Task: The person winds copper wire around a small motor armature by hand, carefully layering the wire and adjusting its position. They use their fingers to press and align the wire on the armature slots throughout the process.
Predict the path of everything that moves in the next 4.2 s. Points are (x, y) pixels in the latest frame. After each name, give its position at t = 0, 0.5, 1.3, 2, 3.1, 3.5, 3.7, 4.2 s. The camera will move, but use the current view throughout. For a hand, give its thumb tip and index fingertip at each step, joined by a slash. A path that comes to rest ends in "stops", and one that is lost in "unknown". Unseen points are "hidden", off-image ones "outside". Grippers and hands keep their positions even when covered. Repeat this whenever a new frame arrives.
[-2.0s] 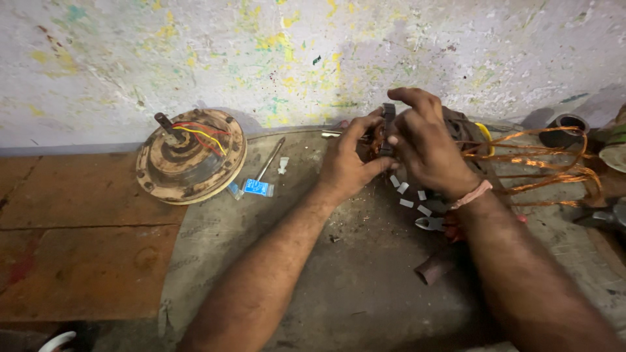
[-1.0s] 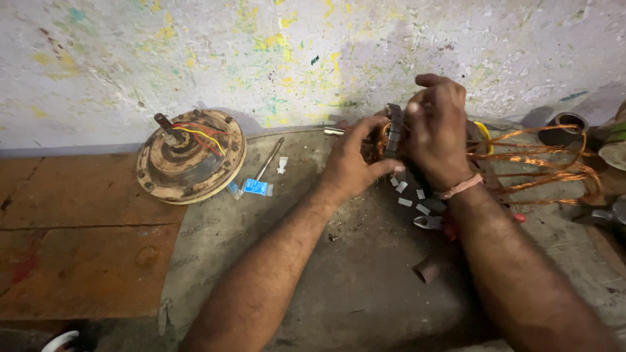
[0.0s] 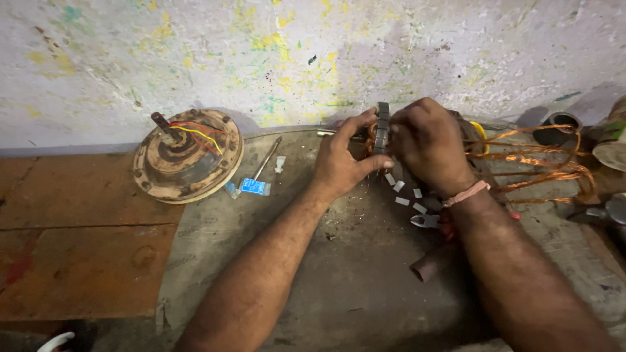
copper wire coil: (406, 126) (406, 129) (409, 151) (405, 151) (390, 137) stops
left hand: (392, 167)/(375, 113) (391, 168)/(374, 112) (391, 165)/(375, 116) (385, 159)/(366, 111) (386, 161)/(370, 117) (383, 153)/(369, 119) stops
right hand: (397, 127)/(396, 118) (415, 125)/(419, 124) (419, 134)/(416, 118) (415, 225)/(415, 208) (397, 133)/(386, 108) (398, 136)/(393, 120) (397, 135)/(389, 118) (396, 138)/(386, 113)

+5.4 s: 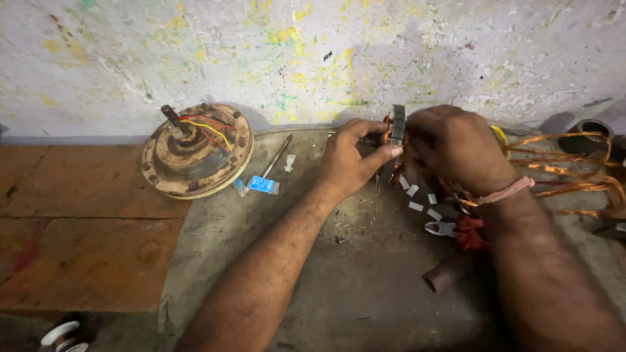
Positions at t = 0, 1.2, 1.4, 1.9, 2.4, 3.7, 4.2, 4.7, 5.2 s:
small grey motor armature core with copper windings: (396, 130) (382, 135) stops
copper wire coil: (408, 142) (424, 128) (419, 129) (416, 121) (412, 130) (410, 135) (404, 134) (391, 125) (404, 131)
left hand: (399, 152)/(385, 131) (380, 136)/(369, 123) (382, 135)/(370, 124) (380, 127)/(360, 127) (379, 125)/(359, 126) (388, 130)/(367, 132) stops
right hand: (416, 141)/(409, 122) (465, 101)/(454, 89) (451, 104)/(440, 94) (457, 101)/(451, 91) (438, 109)/(432, 112) (430, 126)/(424, 114) (417, 142)/(420, 122) (397, 133)/(390, 120) (431, 120)/(442, 118)

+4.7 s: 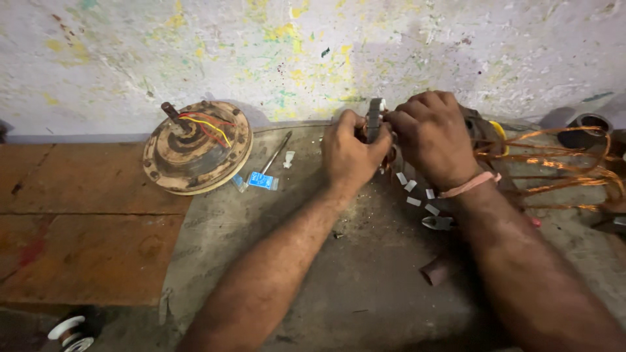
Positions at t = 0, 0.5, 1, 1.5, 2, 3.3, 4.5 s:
copper wire coil: (388, 119) (401, 125) (399, 126) (393, 112) (393, 119) (395, 115) (391, 112)
left hand: (385, 128)/(365, 126) (386, 126)/(363, 127) (386, 126)/(366, 126) (386, 121)/(364, 121) (390, 124)/(372, 125) (373, 118)/(359, 124) (368, 115)/(356, 118)
right hand: (393, 127)/(387, 114) (428, 114)/(439, 112) (422, 122)/(422, 115) (396, 142)/(396, 119) (390, 140)/(395, 127) (398, 143)/(402, 130) (404, 140)/(403, 133)

